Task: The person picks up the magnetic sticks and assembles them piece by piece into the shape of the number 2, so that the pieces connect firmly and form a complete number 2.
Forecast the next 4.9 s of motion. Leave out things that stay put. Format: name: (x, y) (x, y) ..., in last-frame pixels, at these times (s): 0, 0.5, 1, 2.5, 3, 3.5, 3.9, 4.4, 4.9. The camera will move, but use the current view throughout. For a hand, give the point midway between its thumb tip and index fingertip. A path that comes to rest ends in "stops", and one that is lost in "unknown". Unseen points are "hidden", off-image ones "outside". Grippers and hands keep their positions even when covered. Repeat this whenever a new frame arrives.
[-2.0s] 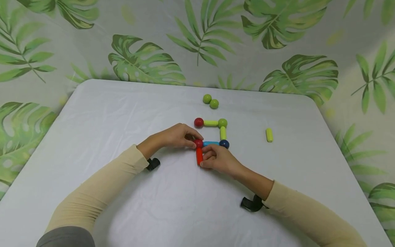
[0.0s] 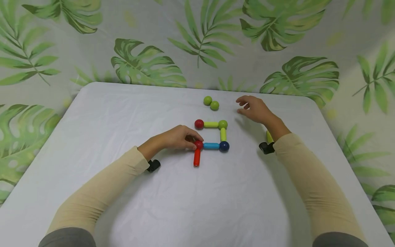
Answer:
green magnetic ball: (214, 106) (214, 106) (214, 106) (226, 107) (229, 123) (218, 162) (209, 176) (202, 176) (200, 175)
right hand: (239, 107) (230, 104) (220, 104) (227, 106) (230, 124) (219, 164) (211, 176) (205, 177) (202, 175)

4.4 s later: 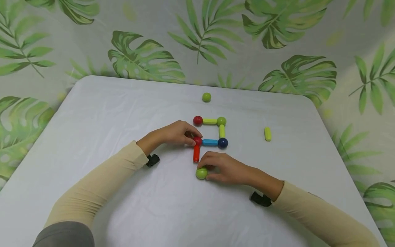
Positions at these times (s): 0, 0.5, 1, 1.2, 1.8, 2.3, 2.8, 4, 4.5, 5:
left hand: (201, 141) (200, 141) (200, 141) (200, 142) (201, 142) (200, 142) (200, 142) (201, 142) (200, 144) (198, 166)
right hand: (204, 174) (202, 172) (201, 170) (201, 170) (201, 168) (204, 167) (254, 129) (274, 130) (271, 131) (270, 131)

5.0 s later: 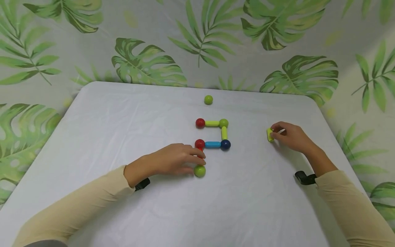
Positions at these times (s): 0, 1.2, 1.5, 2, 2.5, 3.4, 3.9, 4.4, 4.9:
lime green magnetic stick: (270, 134) (268, 134) (267, 135) (262, 138) (244, 147) (226, 162) (216, 169) (212, 169) (208, 168)
right hand: (272, 132) (269, 134) (267, 136) (263, 138) (246, 147) (227, 162) (218, 169) (213, 170) (210, 170)

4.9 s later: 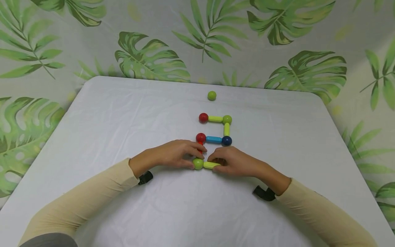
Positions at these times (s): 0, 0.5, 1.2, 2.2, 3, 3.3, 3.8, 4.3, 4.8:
green magnetic ball: (198, 163) (198, 164) (198, 164) (198, 164) (201, 157) (201, 154) stops
lime green magnetic stick: (211, 165) (211, 165) (214, 152) stops
green magnetic ball: (212, 95) (212, 95) (212, 95) (212, 95) (212, 95) (211, 95) (216, 96) (221, 93) (243, 100)
left hand: (202, 163) (202, 163) (202, 163) (202, 163) (204, 156) (204, 154) stops
right hand: (213, 167) (219, 162) (239, 108) (233, 94) (217, 93) (214, 96) (217, 97) (222, 95) (242, 102)

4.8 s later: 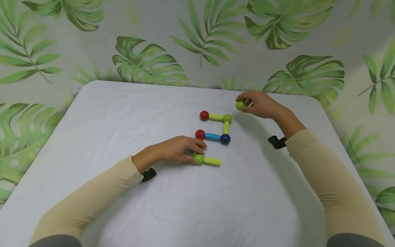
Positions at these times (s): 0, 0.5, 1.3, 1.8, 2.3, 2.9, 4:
green magnetic ball: (241, 105) (257, 129) (250, 154) (239, 162) (230, 163) (226, 159) (225, 157)
right hand: (241, 106) (258, 131) (251, 155) (240, 162) (233, 164) (230, 160) (226, 145)

